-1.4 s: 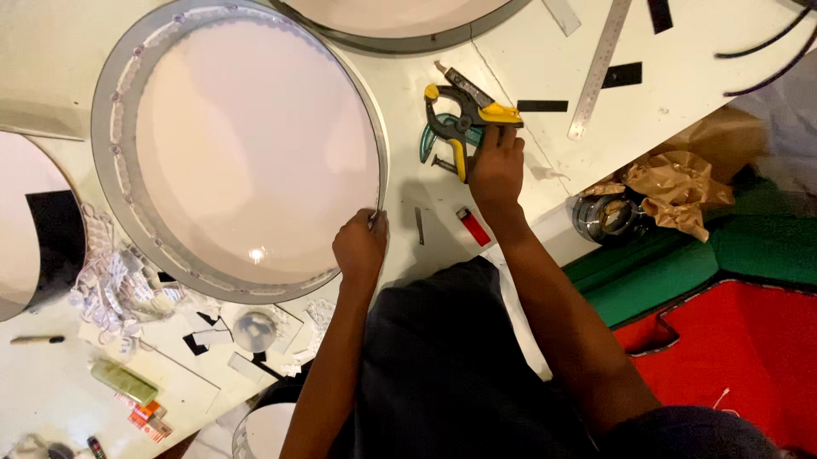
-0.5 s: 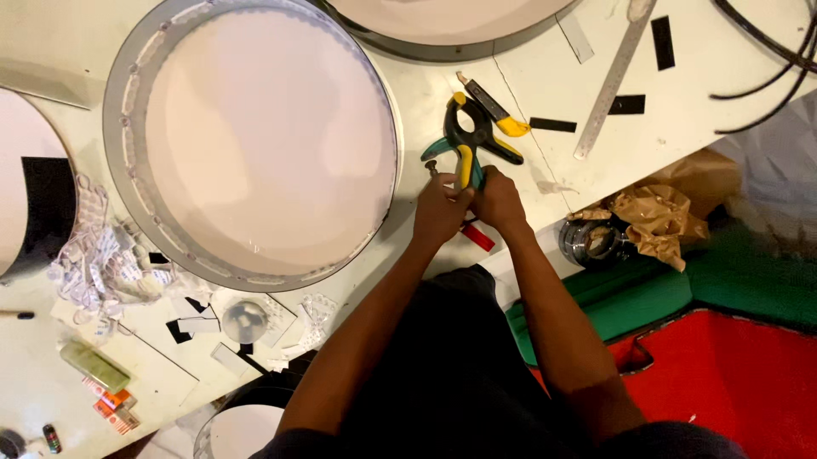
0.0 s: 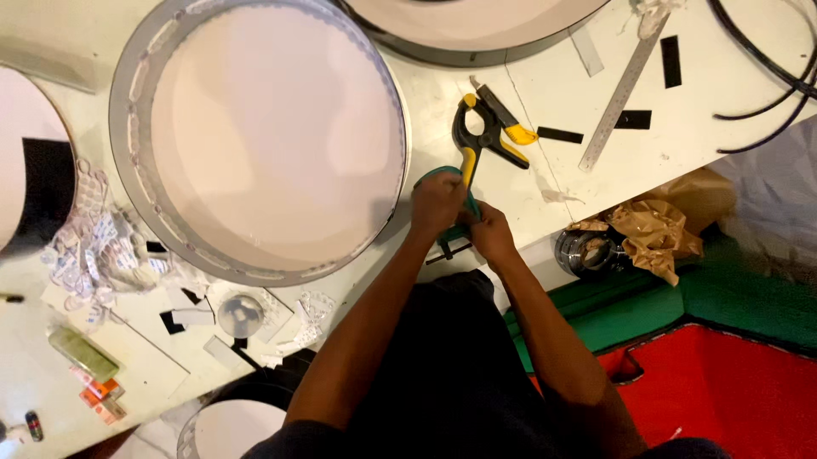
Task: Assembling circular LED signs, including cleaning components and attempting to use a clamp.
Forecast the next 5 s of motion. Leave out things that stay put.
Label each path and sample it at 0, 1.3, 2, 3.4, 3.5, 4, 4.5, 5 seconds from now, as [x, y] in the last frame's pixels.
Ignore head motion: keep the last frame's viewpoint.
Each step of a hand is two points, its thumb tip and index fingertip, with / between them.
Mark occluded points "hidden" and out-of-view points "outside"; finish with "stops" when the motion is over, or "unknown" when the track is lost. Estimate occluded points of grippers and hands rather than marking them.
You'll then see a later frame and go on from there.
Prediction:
teal C-clamp: [460, 210] [414, 228] [417, 228] [412, 228] stops
left hand: [465, 182]/[460, 178] [376, 209]/[393, 204] [373, 210]/[387, 209] stops
right hand: [464, 214]/[458, 213] [429, 239]/[419, 220] [407, 238]/[408, 227] [408, 238]/[410, 234] [408, 240]/[412, 232] [411, 238]/[409, 234] [411, 242]/[410, 236] [431, 224]/[414, 217]

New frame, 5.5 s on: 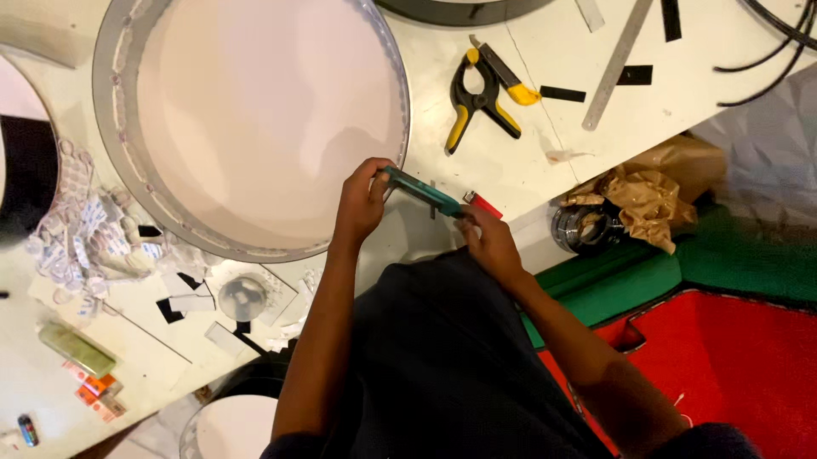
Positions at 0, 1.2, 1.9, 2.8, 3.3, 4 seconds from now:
left hand: [383, 170]/[395, 168] [404, 159]/[391, 162] [372, 181]/[383, 169] [396, 167]/[392, 170] [397, 167]/[393, 172] [381, 173]/[391, 165]
right hand: [461, 219]/[456, 205] [459, 190]/[449, 219] [451, 218]/[450, 209] [443, 225]/[438, 211] [442, 226]/[442, 207] [455, 218]/[458, 205]

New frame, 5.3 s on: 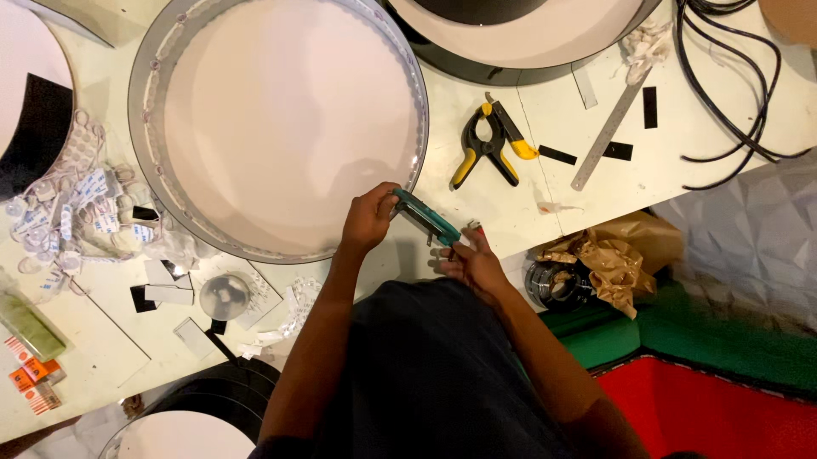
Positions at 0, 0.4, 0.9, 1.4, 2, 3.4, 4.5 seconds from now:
left hand: [392, 195]/[402, 193] [391, 195]/[401, 192] [392, 195]/[401, 190] [392, 194]/[400, 188] [396, 196]/[403, 191] [422, 185]/[405, 211] [391, 210]/[399, 192]
right hand: [455, 243]/[459, 233] [451, 257]/[453, 239] [459, 243]/[452, 247] [461, 227]/[443, 252] [455, 240]/[453, 246] [471, 225]/[455, 249] [501, 239]/[511, 249]

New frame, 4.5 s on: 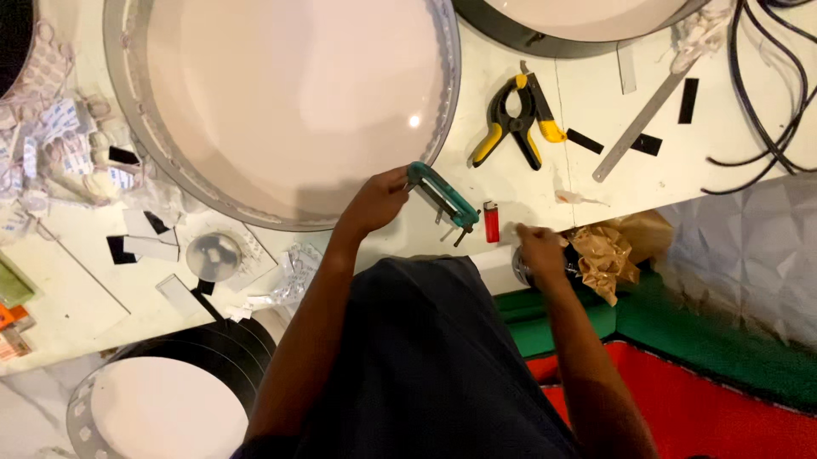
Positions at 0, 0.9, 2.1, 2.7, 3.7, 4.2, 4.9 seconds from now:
small white glue bottle: [572, 198] [578, 212] [443, 253] [535, 218] [536, 208] stops
left hand: [410, 188]/[418, 168] [409, 183]/[412, 172] [424, 182]/[417, 175] [413, 183]/[407, 172] [413, 182]/[402, 183] [404, 187]/[395, 190] [397, 203]/[405, 187]
right hand: [512, 225]/[519, 235] [564, 211]/[562, 207] [440, 245]/[431, 255] [518, 226]/[528, 221] [524, 212]/[535, 201] [512, 230]/[550, 213] [461, 241]/[472, 227]

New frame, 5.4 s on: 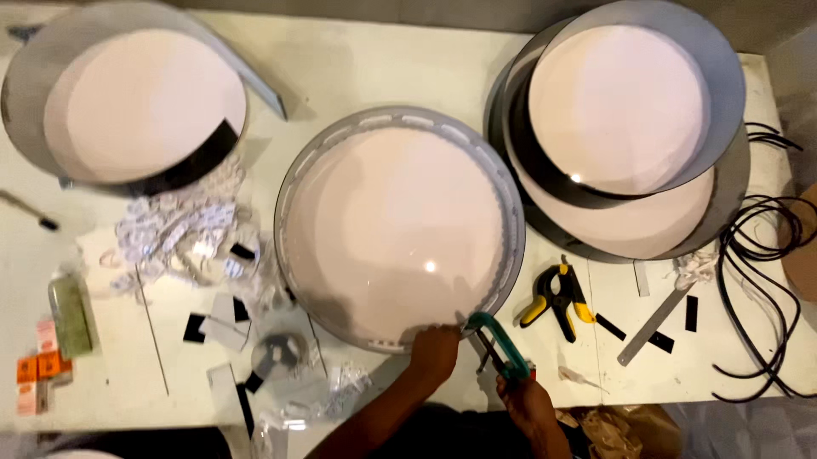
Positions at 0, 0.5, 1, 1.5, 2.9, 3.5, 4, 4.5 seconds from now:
teal C-clamp: [500, 346] [491, 351] [486, 355] [482, 357] [481, 353] stops
round LED sign with grey rim: [400, 229] [392, 227] [387, 231] [379, 228] stops
left hand: [445, 345]/[450, 345] [429, 348]/[440, 347] [377, 373]/[392, 372] [408, 332]/[440, 334] [456, 368]/[470, 349] [411, 369]/[419, 363] [436, 356]/[436, 356] [459, 385]/[466, 357]
right hand: [513, 372]/[508, 362] [503, 382]/[496, 373] [505, 395]/[497, 395] [499, 400]/[479, 393] [500, 402]/[486, 389] stops

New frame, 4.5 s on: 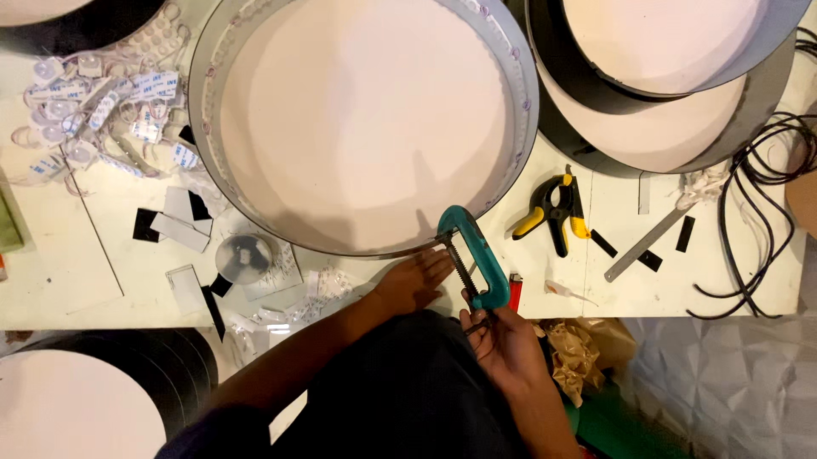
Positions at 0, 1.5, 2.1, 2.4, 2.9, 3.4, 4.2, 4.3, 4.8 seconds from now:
left hand: [443, 294]/[453, 266] [430, 291]/[432, 252] [443, 287]/[453, 250] [435, 294]/[446, 259] [443, 279]/[446, 244] [422, 273]/[435, 238] [427, 290]/[444, 260] [429, 290]/[450, 261] [441, 300]/[440, 300]
right hand: [489, 305]/[475, 295] [500, 306]/[482, 292] [497, 306]/[478, 292] [497, 305]/[479, 292] [503, 304]/[482, 289] [507, 303]/[492, 289] [505, 304]/[487, 289] [505, 306]/[487, 291] [484, 300]/[478, 298]

